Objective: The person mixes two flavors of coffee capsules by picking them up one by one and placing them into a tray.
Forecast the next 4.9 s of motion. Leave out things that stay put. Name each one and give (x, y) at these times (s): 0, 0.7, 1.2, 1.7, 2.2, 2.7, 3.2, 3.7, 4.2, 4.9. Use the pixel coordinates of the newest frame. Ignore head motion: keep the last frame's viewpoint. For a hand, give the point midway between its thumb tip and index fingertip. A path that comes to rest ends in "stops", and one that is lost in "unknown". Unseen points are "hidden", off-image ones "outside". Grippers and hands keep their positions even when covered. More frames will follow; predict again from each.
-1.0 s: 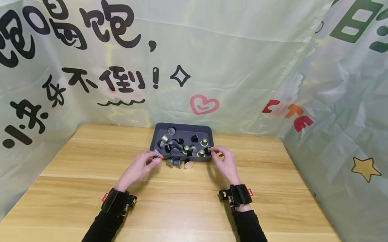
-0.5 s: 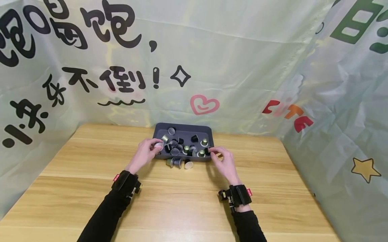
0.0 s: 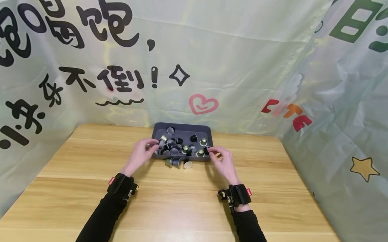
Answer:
black coffee capsule with foil lid: (188, 165) (187, 165) (187, 165) (186, 167) (185, 170) (188, 172) (193, 173) (192, 174) (193, 169) (192, 154)
left hand: (160, 145) (149, 151) (150, 153) (152, 153) stops
right hand: (212, 153) (193, 169) (191, 171) (191, 172) (189, 174) (191, 175) (193, 178) (191, 175) (193, 171) (192, 155)

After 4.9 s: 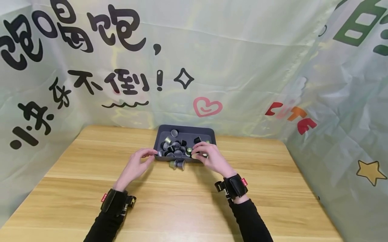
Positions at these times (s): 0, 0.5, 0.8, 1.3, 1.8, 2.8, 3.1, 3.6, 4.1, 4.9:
black coffee capsule with foil lid: (196, 155) (195, 147) (195, 147) (196, 149) (196, 151) (197, 153) stops
right hand: (196, 156) (195, 148) (195, 147) (196, 149) (197, 151) (200, 155) stops

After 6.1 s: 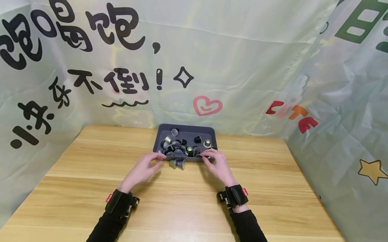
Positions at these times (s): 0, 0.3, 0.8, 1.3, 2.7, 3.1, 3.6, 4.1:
green coffee capsule: (172, 163) (172, 164) (167, 166) (162, 167) (173, 135) stops
left hand: (167, 163) (176, 170) (177, 177) (171, 171) (166, 143) (160, 153) stops
right hand: (205, 157) (206, 157) (206, 158) (207, 157) (204, 158) (200, 161) (191, 168) (188, 174)

